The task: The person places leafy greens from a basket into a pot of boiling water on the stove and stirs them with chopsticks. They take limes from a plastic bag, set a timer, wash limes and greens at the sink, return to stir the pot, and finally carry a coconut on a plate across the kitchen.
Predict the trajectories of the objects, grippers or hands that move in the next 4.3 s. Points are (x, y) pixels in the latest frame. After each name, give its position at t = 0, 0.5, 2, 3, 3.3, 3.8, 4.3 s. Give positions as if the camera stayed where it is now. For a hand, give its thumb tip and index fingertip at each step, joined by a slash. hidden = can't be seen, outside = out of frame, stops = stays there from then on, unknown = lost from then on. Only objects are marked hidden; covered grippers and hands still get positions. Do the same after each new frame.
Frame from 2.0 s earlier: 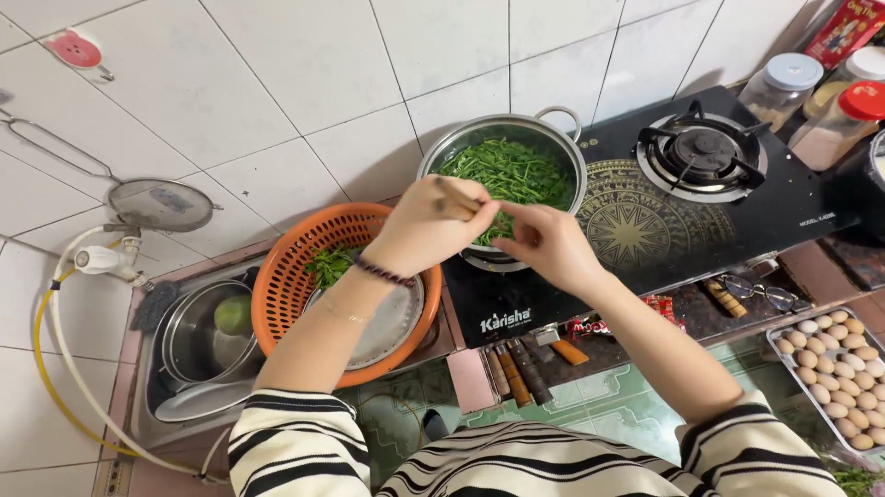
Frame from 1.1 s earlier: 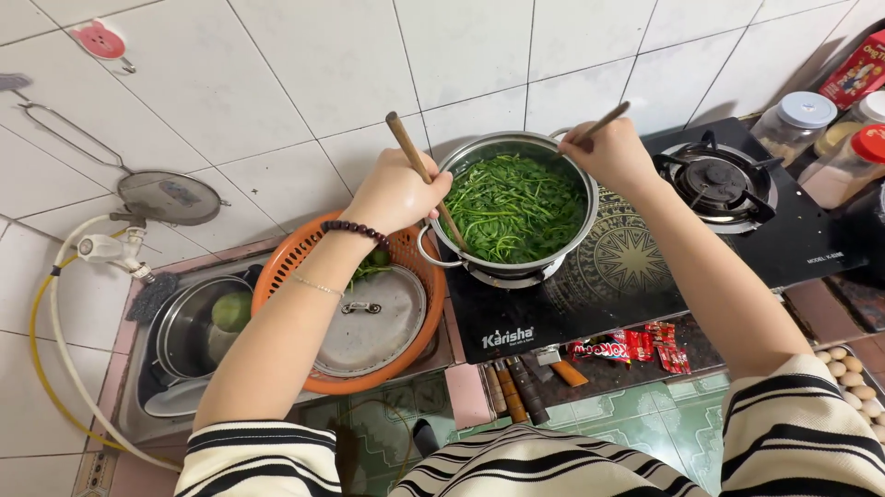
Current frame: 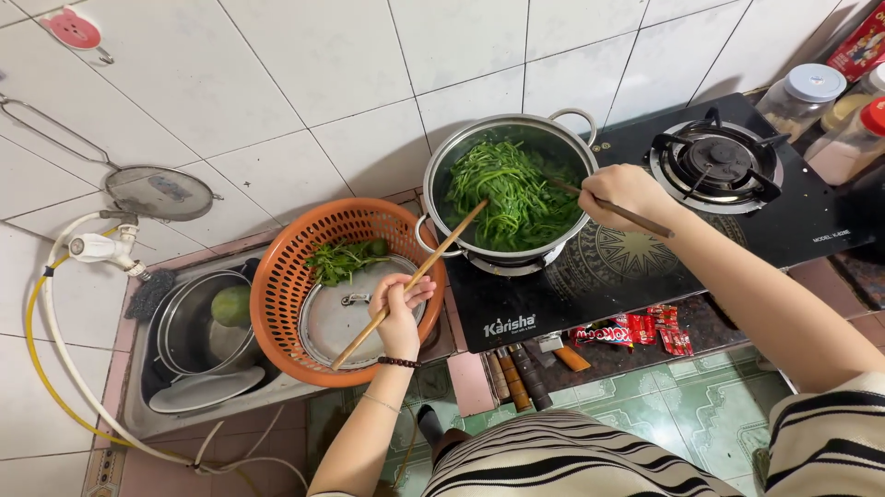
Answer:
light brown wooden chopstick: (411, 283) (426, 258) (487, 291) (482, 230) (452, 229) (500, 229) (446, 232)
dark brown wooden chopstick: (610, 207) (617, 235) (605, 238) (618, 231) (618, 230) (639, 235) (635, 238)
bunch of boiled leafy greens: (509, 193) (514, 197) (516, 196) (528, 195) (517, 192) stops
left hand: (396, 282)/(409, 280) (416, 253)/(428, 251) (496, 272)/(490, 280) (498, 211)/(493, 222) (463, 209)/(460, 218) (515, 210)/(511, 220) (460, 209)/(456, 219)
right hand: (584, 196)/(605, 205) (582, 217)/(580, 230) (575, 210)/(584, 226) (597, 208)/(608, 227) (601, 206)/(610, 230) (605, 202)/(610, 222) (611, 210)/(619, 234)

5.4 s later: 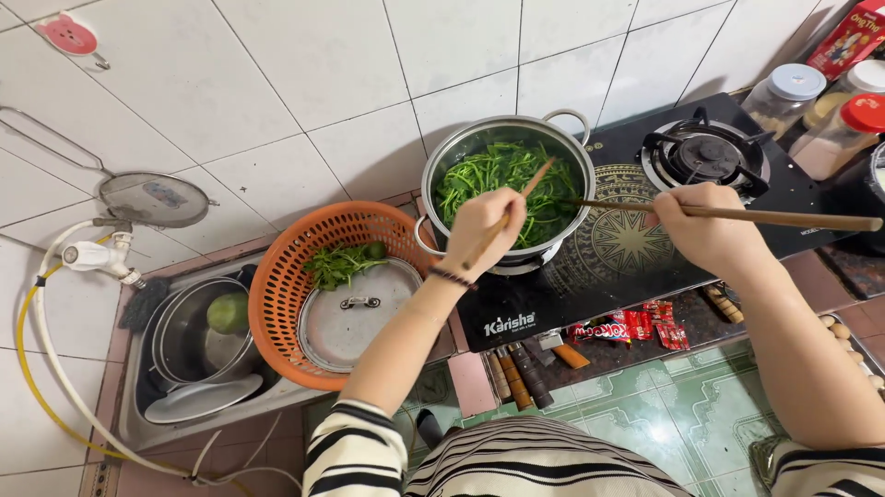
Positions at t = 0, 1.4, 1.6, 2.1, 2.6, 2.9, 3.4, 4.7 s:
light brown wooden chopstick: (507, 214) (448, 250) (387, 250) (429, 247) (447, 240) (421, 251) (433, 263) (457, 194)
dark brown wooden chopstick: (712, 213) (619, 253) (615, 243) (608, 240) (606, 246) (680, 266) (676, 255) (633, 285)
left hand: (520, 201)/(518, 207) (459, 225)/(460, 244) (399, 217)/(413, 233) (441, 216)/(441, 239) (456, 212)/(453, 237) (443, 214)/(437, 243) (456, 227)/(451, 255) (464, 198)/(460, 207)
right hand: (660, 199)/(653, 220) (575, 222)/(587, 240) (571, 216)/(586, 232) (569, 215)/(586, 233) (575, 222)/(588, 242) (621, 231)/(623, 246) (645, 221)/(649, 241) (600, 249)/(614, 267)

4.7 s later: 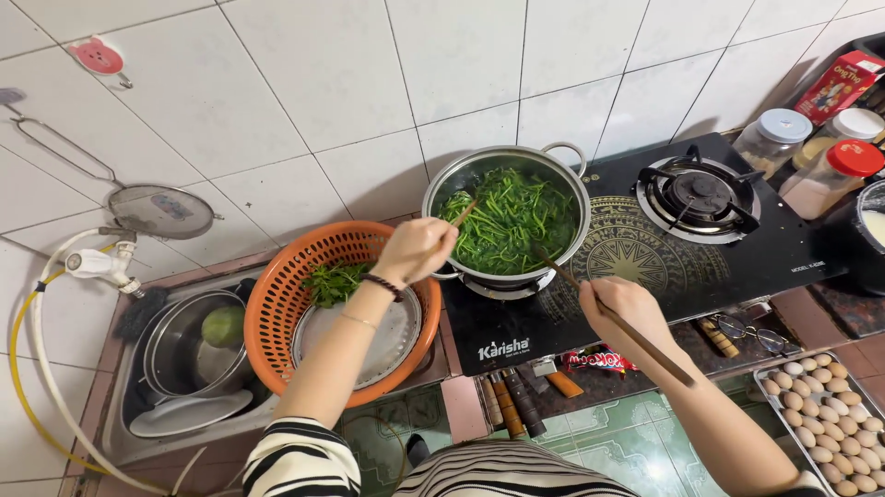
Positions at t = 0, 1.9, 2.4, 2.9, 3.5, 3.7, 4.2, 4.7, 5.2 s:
light brown wooden chopstick: (449, 229) (391, 324) (364, 314) (383, 310) (398, 343) (416, 353) (419, 353) (387, 329) (387, 329)
dark brown wooden chopstick: (615, 319) (404, 385) (384, 360) (394, 342) (410, 352) (421, 356) (424, 356) (391, 330) (391, 330)
white oval plate: (189, 414) (189, 414) (189, 414) (189, 414) (189, 414) (189, 414) (189, 414) (189, 414) (224, 415)
left hand: (456, 233)/(452, 241) (407, 353)/(406, 340) (372, 352)/(372, 335) (384, 345)/(388, 329) (398, 350)/(399, 343) (405, 347)/(404, 345) (377, 382)/(367, 352) (190, 431)/(189, 426) (197, 422)/(202, 436)
right hand: (584, 284)/(597, 301) (512, 424)/(484, 391) unknown

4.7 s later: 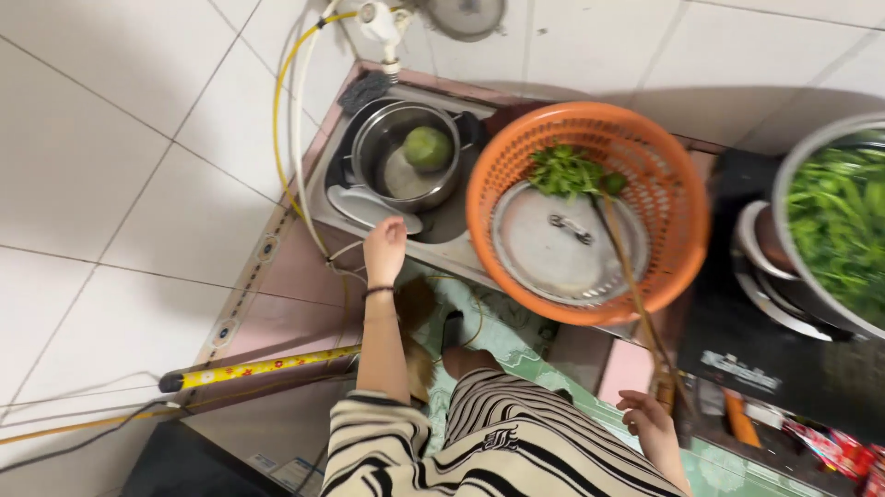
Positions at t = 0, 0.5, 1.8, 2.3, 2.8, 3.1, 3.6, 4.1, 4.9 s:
white oval plate: (371, 211) (404, 219) (412, 186) (548, 195) (575, 220) (567, 217) (547, 212) (529, 201) (502, 207)
large round green fruit: (427, 148) (427, 148) (427, 148) (458, 153) (455, 163) (452, 157) (437, 152) (417, 156) (489, 148)
left hand: (402, 227)/(401, 221) (384, 209)/(381, 222) (365, 173)/(375, 187) (454, 170)/(456, 127) (450, 155)/(444, 148) (443, 142)/(438, 150) (406, 136)/(434, 155) (393, 141)/(408, 153) (459, 171)/(485, 100)
right hand: (629, 412)/(617, 394) (508, 309)/(505, 301) (442, 201)/(447, 204) (559, 231)/(567, 228) (586, 255)/(592, 257) (577, 252)/(584, 253) (559, 246)/(564, 247) (547, 233)/(550, 234) (525, 239)/(515, 239)

